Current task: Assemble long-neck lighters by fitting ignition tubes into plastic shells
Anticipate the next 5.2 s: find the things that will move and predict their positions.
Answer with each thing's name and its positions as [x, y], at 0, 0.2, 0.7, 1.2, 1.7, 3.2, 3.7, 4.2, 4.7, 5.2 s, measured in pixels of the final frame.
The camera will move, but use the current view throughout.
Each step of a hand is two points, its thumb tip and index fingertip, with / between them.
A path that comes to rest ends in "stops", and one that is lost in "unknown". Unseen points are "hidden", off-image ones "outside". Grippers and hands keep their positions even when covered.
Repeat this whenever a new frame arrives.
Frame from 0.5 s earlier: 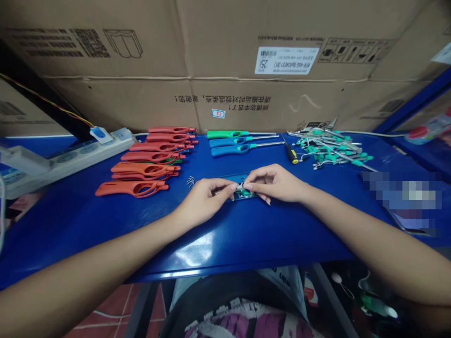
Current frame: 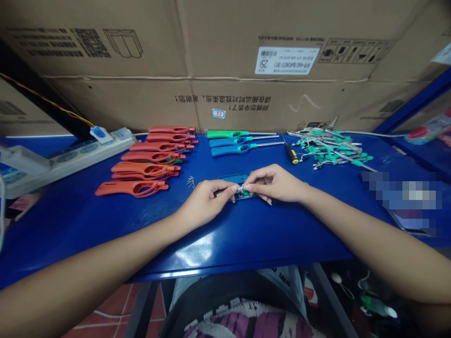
left hand: [239, 188]/[235, 203] [240, 188]/[237, 203] [240, 187]/[238, 201] [240, 188]/[238, 202] [240, 185]/[240, 197] [240, 186]/[239, 199] [239, 185]/[239, 198] [240, 186]/[239, 197] [239, 186]/[238, 199] [240, 186]/[240, 194]

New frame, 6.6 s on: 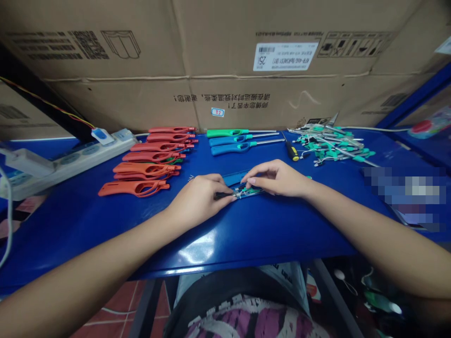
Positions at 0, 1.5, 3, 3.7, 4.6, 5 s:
blue lighter shell cover half: [235, 178] [235, 178] [235, 178] [245, 172] [247, 177] [247, 185]
metal ignition tube with green fittings: [249, 191] [246, 190] [250, 188] [259, 189] [259, 189] hidden
left hand: [234, 197]/[237, 195] [233, 196]/[236, 196] [235, 200]/[249, 195] [233, 198]/[245, 185] [234, 189]/[239, 175] [236, 195]/[242, 184]
right hand: [247, 182]/[241, 182] [254, 194]/[258, 190] [261, 190]/[258, 192] [271, 175]/[267, 176] [259, 175]/[252, 168] [259, 193]/[253, 180]

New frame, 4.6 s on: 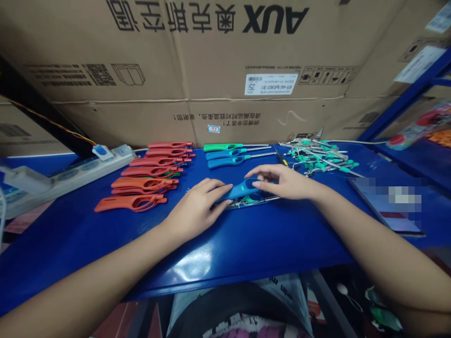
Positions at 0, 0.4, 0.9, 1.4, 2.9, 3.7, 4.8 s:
blue lighter shell base half: [241, 204] [242, 204] [242, 206] [241, 205] [239, 198] [237, 196] [229, 187]
blue lighter shell cover half: [241, 190] [242, 198] [242, 199] [241, 200] [239, 193] [238, 192] [231, 183]
metal ignition tube with green fittings: [255, 201] hidden hidden hidden [252, 192] hidden [258, 173]
left hand: [230, 201]/[234, 188] [232, 208]/[237, 196] [231, 208]/[236, 198] [230, 209]/[235, 197] [234, 206]/[232, 189] [233, 204]/[229, 193] [224, 192]/[223, 184]
right hand: [253, 187]/[247, 181] [254, 205]/[248, 192] [253, 206]/[246, 195] [252, 206]/[245, 195] [255, 185]/[262, 191] [254, 192]/[246, 189] [272, 170]/[271, 172]

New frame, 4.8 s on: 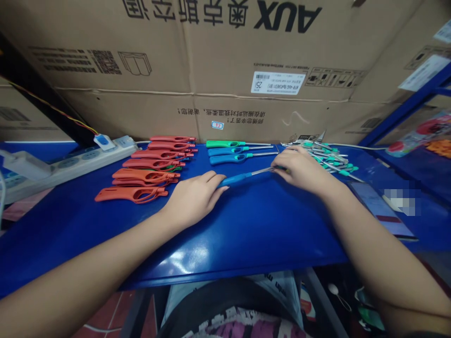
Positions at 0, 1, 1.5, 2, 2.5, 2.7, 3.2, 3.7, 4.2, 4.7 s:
blue lighter shell base half: [231, 183] [230, 187] [229, 193] [240, 197] hidden hidden hidden hidden hidden hidden
blue lighter shell cover half: [233, 179] [232, 188] [231, 195] [242, 194] [245, 202] [236, 203] stops
metal ignition tube with green fittings: [259, 172] [255, 183] [254, 191] [260, 190] [277, 196] [283, 195] stops
black and yellow screwdriver: [285, 162] [285, 162] [285, 162] [285, 162] [284, 160] hidden hidden hidden hidden [305, 144]
left hand: [225, 188]/[225, 180] [232, 190]/[227, 202] [230, 196]/[223, 211] [233, 202]/[239, 193] [236, 206]/[244, 190] [233, 187]/[235, 171] [232, 161]/[234, 148] [229, 160]/[231, 147] stops
right hand: [273, 169]/[273, 171] [258, 185]/[252, 185] [255, 192]/[250, 195] [257, 196]/[261, 194] [276, 165]/[281, 155] [279, 164]/[280, 156] [282, 166]/[281, 157] [282, 167]/[280, 156] [284, 166]/[281, 157] [290, 141]/[285, 140]

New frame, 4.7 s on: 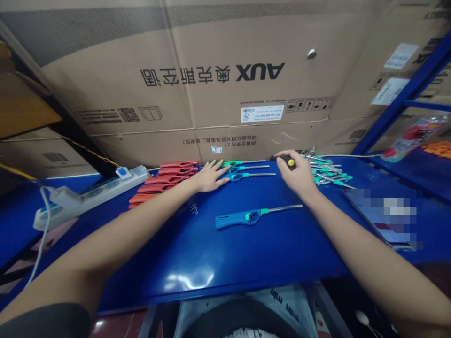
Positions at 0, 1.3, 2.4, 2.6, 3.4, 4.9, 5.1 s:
metal ignition tube with green fittings: [275, 209] [275, 209] [275, 209] [275, 209] [275, 209] [297, 203] [296, 204]
black and yellow screwdriver: [290, 162] [222, 209] [252, 175] [250, 178] [253, 182] [250, 183] [247, 188]
left hand: [229, 178]/[230, 166] [250, 252]/[255, 249] [239, 215]/[237, 207] [236, 211]/[236, 211] [236, 211]/[238, 217] [238, 227]/[238, 203] [236, 228]/[239, 213]
right hand: [278, 160]/[275, 158] [234, 211]/[226, 206] [257, 151]/[254, 168] [254, 155]/[252, 170] [258, 160]/[257, 175] [241, 194]/[252, 165] [240, 197]/[249, 170]

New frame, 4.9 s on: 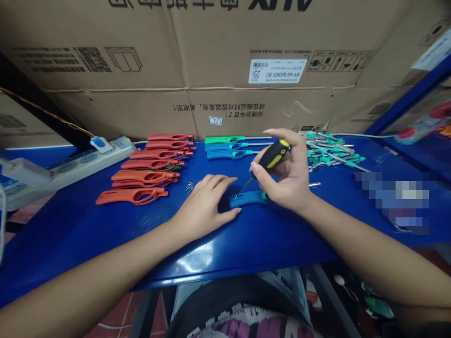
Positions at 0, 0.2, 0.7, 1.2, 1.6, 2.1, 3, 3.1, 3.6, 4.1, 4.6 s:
blue lighter shell cover half: [247, 198] [247, 199] [246, 200] [246, 201] [248, 203] [256, 209] [257, 209] [256, 209] [260, 208] stops
metal ignition tube with green fittings: [313, 185] [311, 186] [309, 183] [309, 184] [310, 188] [324, 192] [322, 192] [321, 192] [334, 197] [337, 199] [336, 202]
black and yellow screwdriver: [271, 157] [268, 163] [264, 169] [257, 174] [251, 172] [260, 173] [249, 176] [257, 177] [258, 178] [259, 177] [258, 183]
left hand: [241, 210]/[241, 183] [238, 211]/[242, 194] [240, 209]/[243, 196] [240, 210]/[237, 203] [245, 213]/[243, 204] [252, 221]/[247, 211] [251, 220]/[249, 211] [251, 220]/[249, 211] [251, 219]/[250, 212] [249, 221]/[255, 209] [249, 221]/[255, 208]
right hand: [249, 173]/[267, 135] [248, 177]/[263, 142] [248, 182]/[256, 150] [247, 193]/[246, 158] [243, 191]/[238, 149] [248, 183]/[243, 148] [251, 183]/[237, 159] [247, 190]/[240, 165] [263, 177]/[245, 154] [253, 185]/[244, 165] [258, 189]/[239, 169]

